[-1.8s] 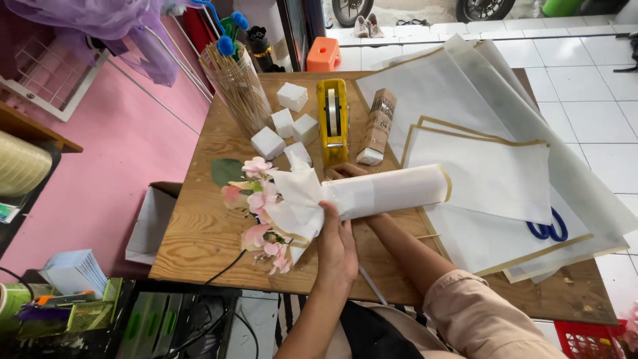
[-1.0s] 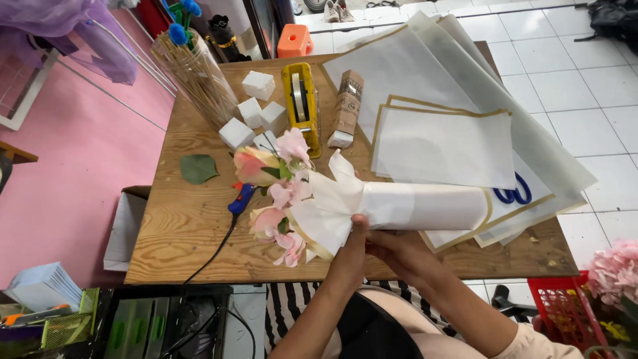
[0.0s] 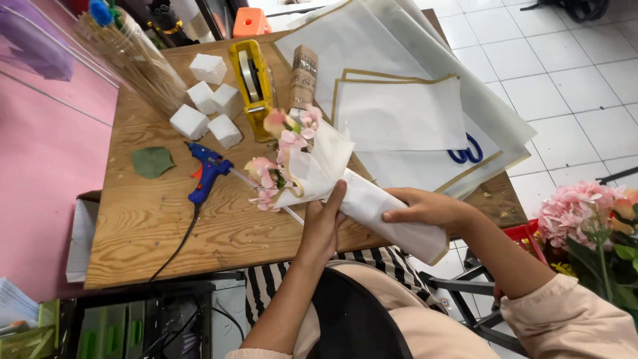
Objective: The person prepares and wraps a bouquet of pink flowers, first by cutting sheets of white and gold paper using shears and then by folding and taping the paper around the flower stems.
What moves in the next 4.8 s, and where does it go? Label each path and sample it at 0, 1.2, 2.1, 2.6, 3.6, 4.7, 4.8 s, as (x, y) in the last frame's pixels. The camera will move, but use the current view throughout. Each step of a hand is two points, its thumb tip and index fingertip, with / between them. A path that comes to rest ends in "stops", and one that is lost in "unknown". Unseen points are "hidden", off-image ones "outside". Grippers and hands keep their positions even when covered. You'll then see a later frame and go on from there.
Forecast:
pink flower bouquet in white wrap: (341, 187) (335, 167) (350, 176) (375, 164) (382, 180) (376, 176) (376, 176)
small white gold-edged paper sheet: (401, 115) (401, 115) (401, 115) (401, 115) (400, 114) (276, 179) (269, 193)
left hand: (347, 181)/(337, 173) (339, 172)/(341, 162) (370, 192)/(343, 170) (370, 201)/(361, 184) (399, 229)/(392, 185) (274, 262)/(315, 212) (276, 266)/(317, 212)
right hand: (382, 219)/(366, 210) (413, 180)/(388, 212) (372, 210)/(369, 168) (394, 207)/(409, 167) (446, 124)/(468, 100) (339, 265)/(340, 268) (340, 267)/(341, 271)

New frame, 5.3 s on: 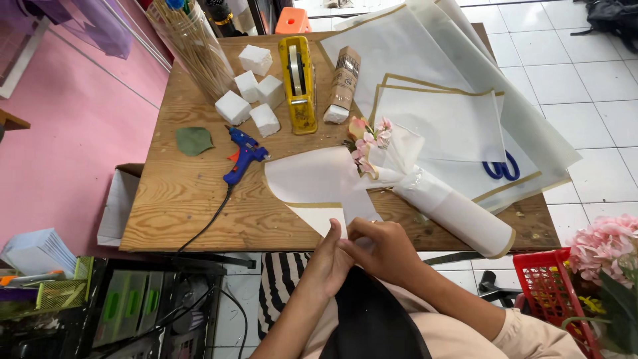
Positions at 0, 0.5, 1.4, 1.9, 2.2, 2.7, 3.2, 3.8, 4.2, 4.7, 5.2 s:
pink flower bouquet in white wrap: (409, 179) (409, 179) (422, 174) (397, 194) (390, 197) (404, 206) (402, 208) (413, 207) (419, 208) (407, 209) (415, 212)
small white gold-edged paper sheet: (319, 187) (313, 202) (312, 201) (347, 183) (336, 185) (319, 187) (314, 183) (318, 180) (313, 187) (314, 189) (316, 181)
left hand: (333, 219)/(363, 211) (338, 215)/(343, 208) (334, 209)/(330, 212) (391, 198)/(383, 199) (382, 207)/(379, 197) (378, 227)/(385, 219) (383, 224)/(391, 220) (378, 221)/(378, 224) (387, 218)/(384, 208) (384, 226)/(385, 216) (378, 220)/(375, 208)
right hand: (340, 249)/(348, 243) (351, 247)/(378, 257) (413, 200)/(430, 168) (393, 212)/(408, 189) (387, 215)/(404, 204) (391, 222)/(408, 206) (394, 225)/(399, 200) (406, 230)/(420, 200) (410, 229)/(428, 199) (402, 232)/(416, 202) (407, 230)/(425, 201)

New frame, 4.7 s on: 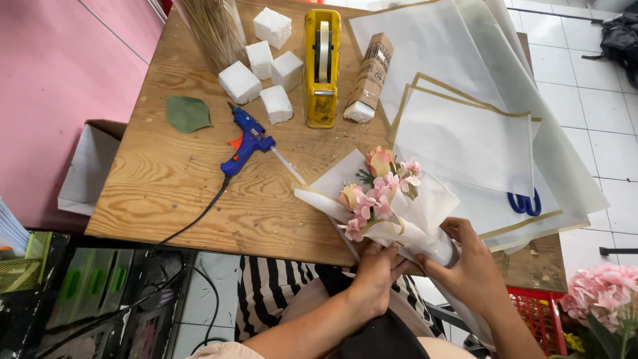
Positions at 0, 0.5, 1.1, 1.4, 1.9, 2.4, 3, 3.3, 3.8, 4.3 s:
pink flower bouquet in white wrap: (429, 237) (438, 242) (432, 242) (432, 243) (430, 236) (489, 204) (486, 86) (474, 90) stops
small white gold-edged paper sheet: (327, 197) (331, 189) (331, 193) (329, 193) (333, 190) (362, 207) (354, 187) (346, 206) (335, 199) (310, 202)
small white gold-edged paper sheet: (464, 140) (464, 140) (464, 140) (464, 140) (464, 140) (464, 140) (464, 140) (457, 148) (405, 172) (372, 191)
left hand: (396, 246)/(397, 235) (391, 240)/(388, 225) (398, 263)/(401, 242) (398, 253)/(404, 243) (403, 260)/(407, 247) (389, 251)/(388, 242) (338, 227)/(375, 240) (339, 241)/(350, 242) (360, 243)/(364, 243) (362, 245)/(355, 247)
right hand: (421, 263)/(440, 230) (427, 262)/(450, 231) (425, 267)/(443, 231) (426, 266)/(441, 232) (423, 261)/(439, 233) (481, 224)/(506, 195) (473, 125)/(485, 93) (466, 184)/(465, 172) (373, 199)/(374, 199) (367, 204)/(361, 184)

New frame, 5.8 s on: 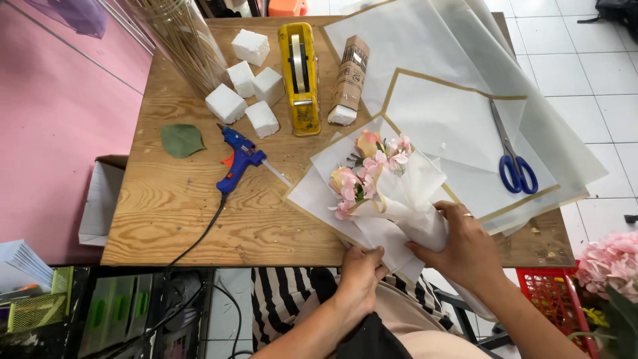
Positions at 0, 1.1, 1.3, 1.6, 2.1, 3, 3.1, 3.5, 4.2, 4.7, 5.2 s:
small white gold-edged paper sheet: (314, 199) (319, 196) (315, 198) (314, 195) (313, 186) (314, 188) (313, 188) (310, 189) (312, 182) stops
small white gold-edged paper sheet: (374, 189) (381, 185) (378, 184) (376, 183) (374, 179) (376, 182) (376, 182) (374, 179) stops
left hand: (383, 248)/(382, 240) (388, 255)/(377, 261) (391, 251)/(385, 250) (397, 248)/(395, 241) (387, 230)/(383, 233) (376, 253)/(380, 245) (379, 244)/(374, 243) (379, 242)/(373, 243) (384, 238)/(380, 238) (382, 230)/(371, 235) (369, 234)/(355, 228)
right hand: (410, 247)/(438, 210) (443, 205)/(463, 194) (438, 202)/(444, 194) (431, 203)/(439, 207) (434, 208)/(427, 205) (430, 208)/(445, 200) (430, 209)/(439, 199) (434, 197)/(444, 188) (435, 206)/(441, 208) (410, 224)/(420, 208) (433, 206)/(442, 200)

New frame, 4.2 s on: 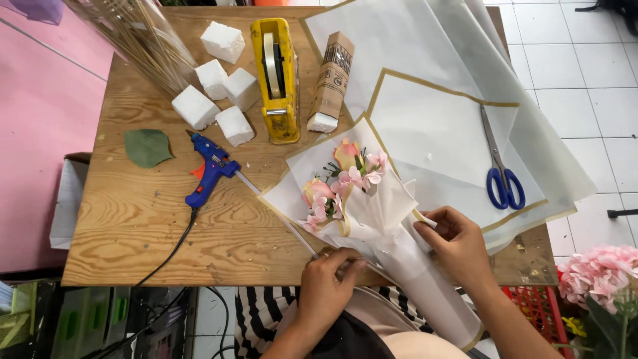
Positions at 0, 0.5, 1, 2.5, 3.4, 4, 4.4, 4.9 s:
left hand: (363, 261)/(358, 259) (361, 251)/(350, 256) (349, 252)/(333, 247) (356, 266)/(349, 267) (359, 256)/(346, 259) (358, 249)/(343, 259) (355, 251)/(331, 252) (351, 250)/(337, 261)
right hand: (417, 226)/(423, 227) (390, 248)/(402, 228) (416, 224)/(425, 217) (412, 232)/(425, 213) (408, 232)/(416, 222) (405, 239)/(427, 239) (405, 243)/(394, 237) (387, 261)/(400, 234)

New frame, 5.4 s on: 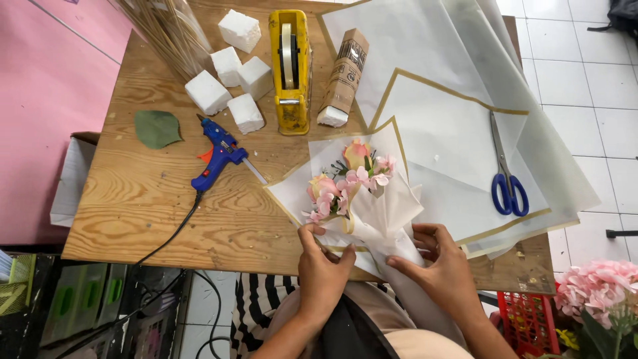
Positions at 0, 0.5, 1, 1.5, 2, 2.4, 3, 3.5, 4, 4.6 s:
pink flower bouquet in white wrap: (394, 242) (397, 241) (453, 193) (453, 174) (453, 174) (453, 174) (453, 174) (453, 174) (458, 176) (401, 233)
small white gold-edged paper sheet: (292, 194) (300, 183) (299, 189) (298, 190) (305, 215) (317, 223) (317, 195) (328, 211) (327, 208) (328, 203)
small white gold-edged paper sheet: (359, 186) (365, 182) (367, 197) (368, 199) (394, 219) stops
left hand: (352, 247)/(325, 234) (358, 245)/(318, 217) (327, 253)/(310, 233) (342, 258)/(327, 239) (329, 260)/(319, 249) (296, 264)/(302, 265) (318, 246)/(355, 231) (347, 242)/(346, 229) (346, 234)/(346, 227) (365, 224)/(364, 218)
right hand: (389, 263)/(413, 232) (388, 265)/(412, 227) (445, 215)/(466, 189) (361, 269)/(362, 234) (370, 283)/(393, 253) (356, 261)/(360, 258) (346, 266)/(346, 269) (363, 261)/(362, 233) (458, 181)/(479, 162) (389, 254)/(418, 218)

